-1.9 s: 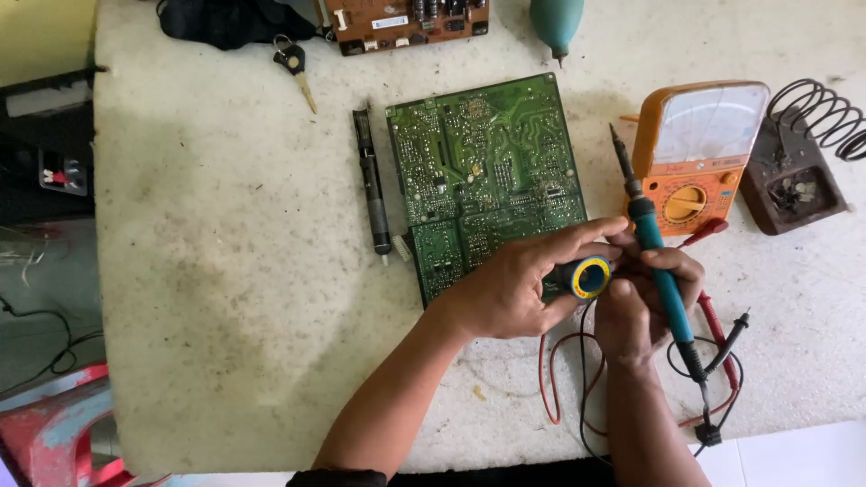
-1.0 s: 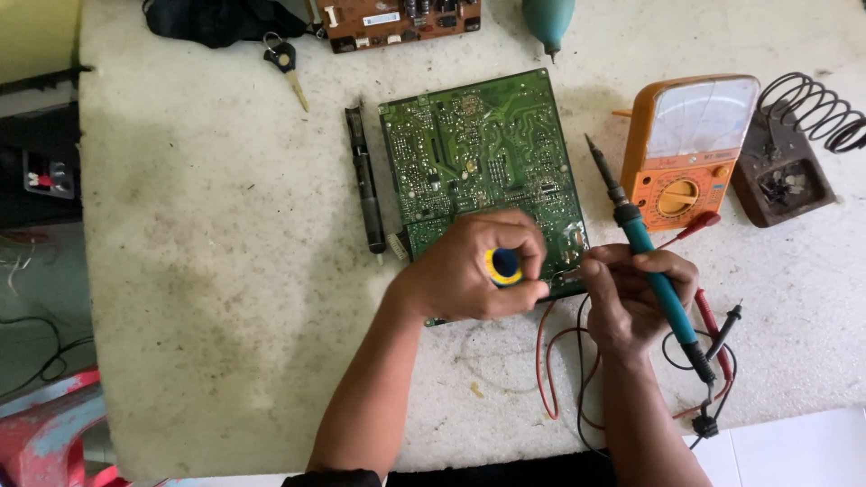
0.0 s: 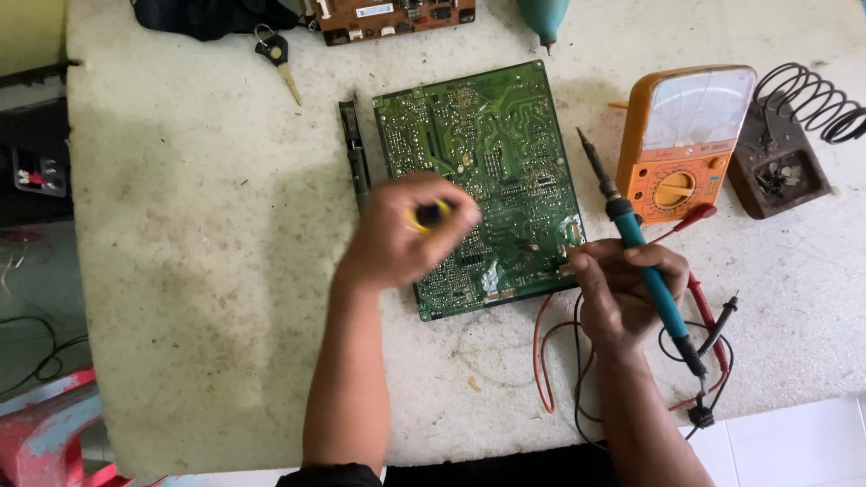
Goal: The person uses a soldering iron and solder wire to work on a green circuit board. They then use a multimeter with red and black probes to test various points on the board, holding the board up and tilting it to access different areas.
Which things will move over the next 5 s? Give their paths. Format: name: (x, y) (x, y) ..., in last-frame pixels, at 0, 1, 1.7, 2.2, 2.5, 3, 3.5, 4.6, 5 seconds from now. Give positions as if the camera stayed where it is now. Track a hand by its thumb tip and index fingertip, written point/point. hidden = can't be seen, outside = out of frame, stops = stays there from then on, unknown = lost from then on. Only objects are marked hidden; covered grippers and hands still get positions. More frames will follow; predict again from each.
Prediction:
teal soldering iron: (641, 253) (584, 240) (578, 234) (577, 234) (579, 234) (642, 247) (642, 245) (662, 247) (647, 235)
blue and yellow solder wire spool: (429, 215) (429, 188) (433, 187) (436, 187) (435, 187) (386, 172) (393, 173) (426, 189) (430, 194)
left hand: (473, 215)/(475, 222) (450, 168)/(453, 176) (455, 167)/(458, 176) (457, 166)/(458, 175) (457, 164)/(459, 173) (413, 139)/(413, 139) (421, 140)/(422, 143) (456, 171)/(455, 182) (456, 184)/(453, 193)
right hand: (574, 258)/(628, 258) (571, 236)/(569, 208) (568, 232)/(567, 202) (568, 233)/(565, 203) (569, 233)/(568, 202) (635, 241)/(639, 226) (637, 241)/(642, 227) (674, 250)/(664, 234) (655, 230)/(644, 223)

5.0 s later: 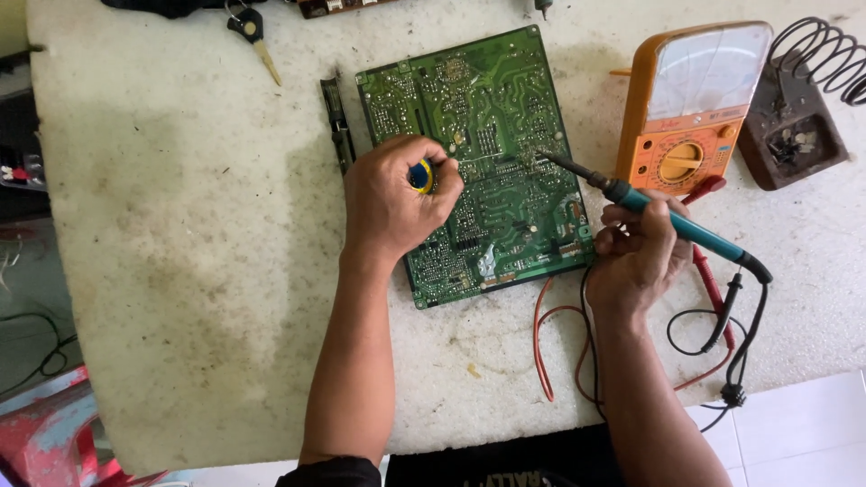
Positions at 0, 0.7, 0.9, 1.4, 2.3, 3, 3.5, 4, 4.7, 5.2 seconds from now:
teal soldering iron: (652, 211) (633, 196) (632, 195) (629, 194) (629, 194) (624, 191) stops
right hand: (661, 206)/(648, 198) (626, 182)/(609, 180) (622, 180)/(605, 182) (621, 178)/(601, 183) (618, 178)/(601, 182) (617, 178)/(598, 177) stops

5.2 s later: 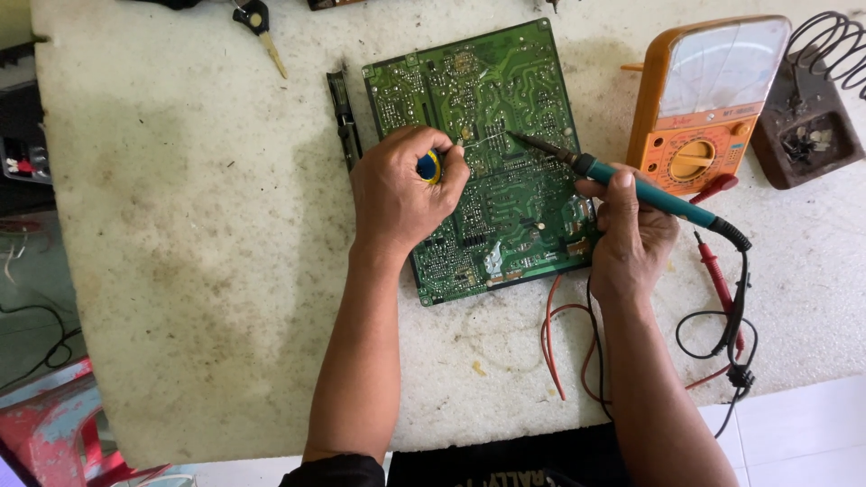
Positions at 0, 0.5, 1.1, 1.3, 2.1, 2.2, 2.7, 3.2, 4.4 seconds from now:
teal soldering iron: (629, 184) (629, 184) (653, 189) (750, 213) outside outside outside outside outside
blue and yellow solder wire spool: (428, 166) (428, 166) (396, 153) (358, 139) (376, 144) (375, 144) (378, 144) stops
left hand: (453, 150)/(451, 161) (454, 150)/(451, 159) (424, 131)/(428, 140) (382, 109)/(381, 113) (402, 117)/(398, 120) (401, 117)/(397, 120) (404, 116)/(402, 118) stops
right hand: (625, 176)/(608, 170) (625, 175)/(608, 171) (661, 182)/(637, 171) (781, 218)/(743, 206) outside outside outside outside outside/(862, 165)

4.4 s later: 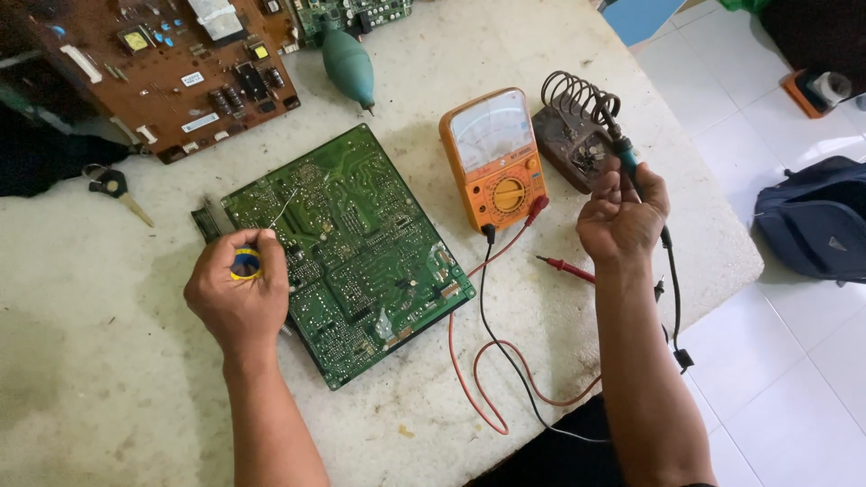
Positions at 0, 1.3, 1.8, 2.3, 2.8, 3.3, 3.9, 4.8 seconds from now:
teal soldering iron: (632, 168) (670, 190) (658, 163) (654, 154) (667, 175) (638, 209) (616, 239) (552, 247)
blue and yellow solder wire spool: (245, 264) (246, 265) (242, 265) (242, 267) (242, 266) (253, 263) (259, 264) (290, 254)
left hand: (262, 233)/(260, 236) (261, 233)/(259, 235) (255, 234)/(255, 238) (258, 235)/(258, 240) (258, 234)/(257, 238) (264, 239)/(271, 240) (274, 238)/(275, 239) (310, 236)/(295, 221)
right hand: (639, 167)/(624, 168) (674, 186)/(670, 186) (648, 153)/(650, 151) (641, 138)/(645, 138) (661, 164)/(657, 165) (650, 206)/(626, 202) (632, 233)/(607, 228) (570, 240)/(549, 247)

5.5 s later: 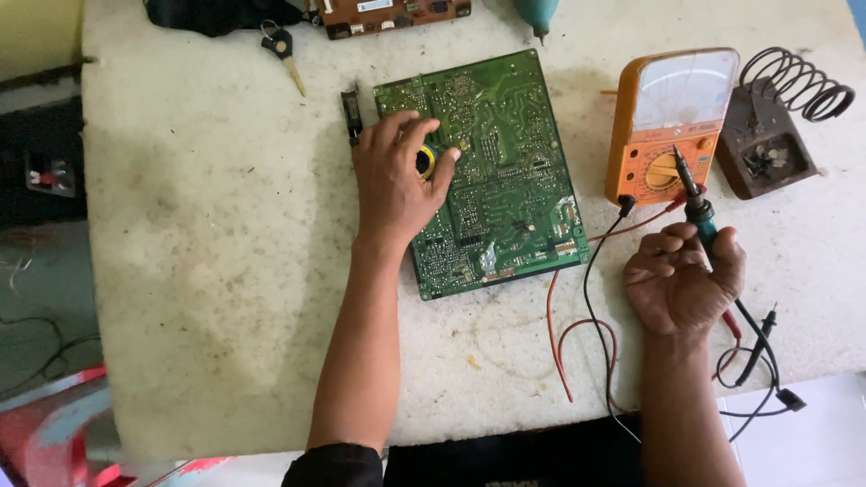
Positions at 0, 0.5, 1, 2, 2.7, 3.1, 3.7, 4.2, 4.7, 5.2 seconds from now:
teal soldering iron: (708, 234) (717, 240) outside outside (836, 138) stops
blue and yellow solder wire spool: (424, 161) (423, 162) (420, 164) (418, 162) (417, 166) (411, 166) (402, 166) (411, 172) (419, 178) (349, 145)
red multimeter probe: (731, 322) (731, 322) (731, 322) (731, 322) (731, 322) (710, 280) (747, 227) (564, 147) (612, 141) (565, 148)
left hand: (452, 149)/(436, 125) (452, 148)/(435, 124) (454, 150)/(435, 132) (451, 148)/(432, 129) (453, 162)/(429, 130) (427, 142)/(428, 140) (433, 143)/(449, 130) (490, 173)/(499, 183) (467, 159)/(475, 160) (364, 140)/(343, 120)
right hand: (728, 234)/(699, 237) (729, 237)/(709, 264) outside outside (790, 159)/(797, 165) (692, 283)/(714, 259) (728, 234)/(736, 185) (532, 173)/(554, 142) (570, 159)/(605, 141) (529, 162)/(568, 155)

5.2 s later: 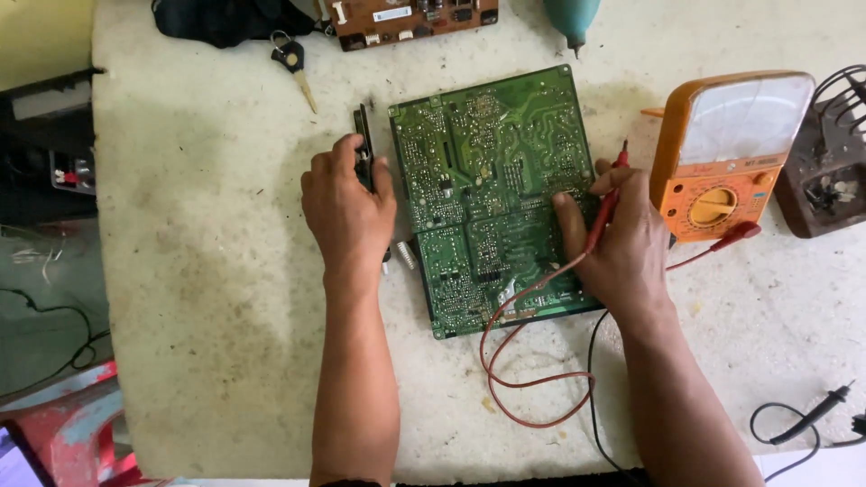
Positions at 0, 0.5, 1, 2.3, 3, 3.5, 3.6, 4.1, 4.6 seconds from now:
green circuit board: (501, 200) (497, 192) (493, 180) (493, 154) (488, 152) (416, 138) (406, 127) (410, 148) (480, 101)
red multimeter probe: (605, 207) (630, 206) (651, 213) (640, 210) (680, 203) (683, 216) (671, 224) (621, 212) (629, 245)
left hand: (378, 163)/(357, 142) (377, 173)/(359, 128) (380, 135)/(394, 118) (414, 176)/(380, 92) (409, 196)/(398, 152) (303, 171)/(313, 156) (281, 163)/(312, 128) (268, 154)/(292, 142) (381, 196)/(373, 162)
right hand: (558, 196)/(603, 191) (588, 184)/(621, 200) (608, 182)/(641, 218) (601, 174)/(596, 166) (644, 187)/(663, 150) (662, 184)/(672, 212) (640, 189)/(648, 234) (597, 222)/(598, 204) (577, 255)/(568, 193)

